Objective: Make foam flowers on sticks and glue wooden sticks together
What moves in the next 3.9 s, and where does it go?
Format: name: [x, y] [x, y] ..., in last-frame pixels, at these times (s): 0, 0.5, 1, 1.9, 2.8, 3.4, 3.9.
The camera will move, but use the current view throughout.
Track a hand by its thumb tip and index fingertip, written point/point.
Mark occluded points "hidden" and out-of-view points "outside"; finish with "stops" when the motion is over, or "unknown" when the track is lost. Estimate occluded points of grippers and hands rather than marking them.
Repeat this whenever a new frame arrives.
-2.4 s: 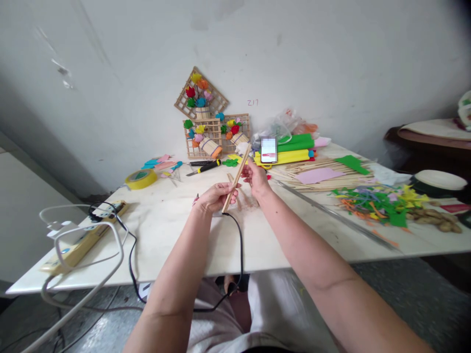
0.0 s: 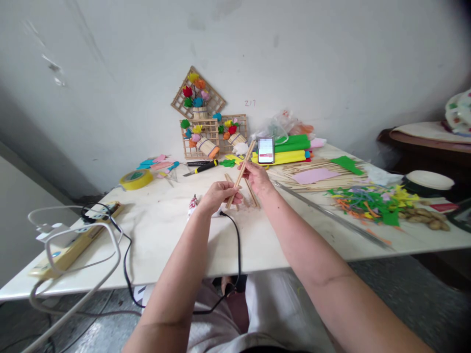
long wooden sticks joined together: [241, 174] [240, 175] [229, 166] [233, 159] [229, 162] [225, 164] [223, 164]
small wooden stick piece: hidden hidden hidden hidden hidden [194, 172] [219, 155]
left hand: [241, 189]/[239, 192] [245, 190]/[241, 194] [233, 181]/[234, 182] [210, 168]/[211, 169] [190, 173]/[194, 175] [196, 172]/[201, 178] [221, 155]/[221, 156]
right hand: [245, 161]/[241, 164] [242, 163]/[241, 165] [228, 156]/[228, 158] [230, 147]/[231, 151] [226, 150]/[227, 156] [222, 159]/[222, 164] [219, 161]/[219, 163]

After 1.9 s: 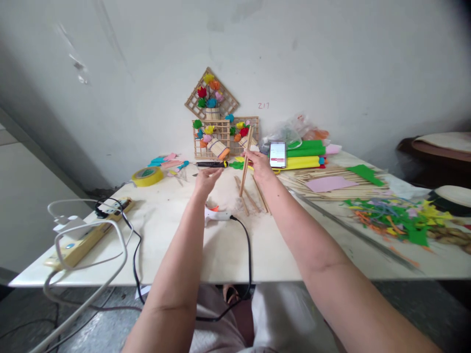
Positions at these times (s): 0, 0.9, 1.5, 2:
long wooden sticks joined together: [246, 162] [242, 165] [238, 166] [235, 166]
small wooden stick piece: hidden hidden [206, 173] [232, 158]
left hand: [222, 169]/[223, 171] [202, 173]/[206, 176] [207, 173]/[212, 179] [234, 157]/[234, 159]
right hand: [245, 149]/[244, 154] [239, 152]/[240, 158] [235, 161]/[234, 166] [232, 163]/[231, 165]

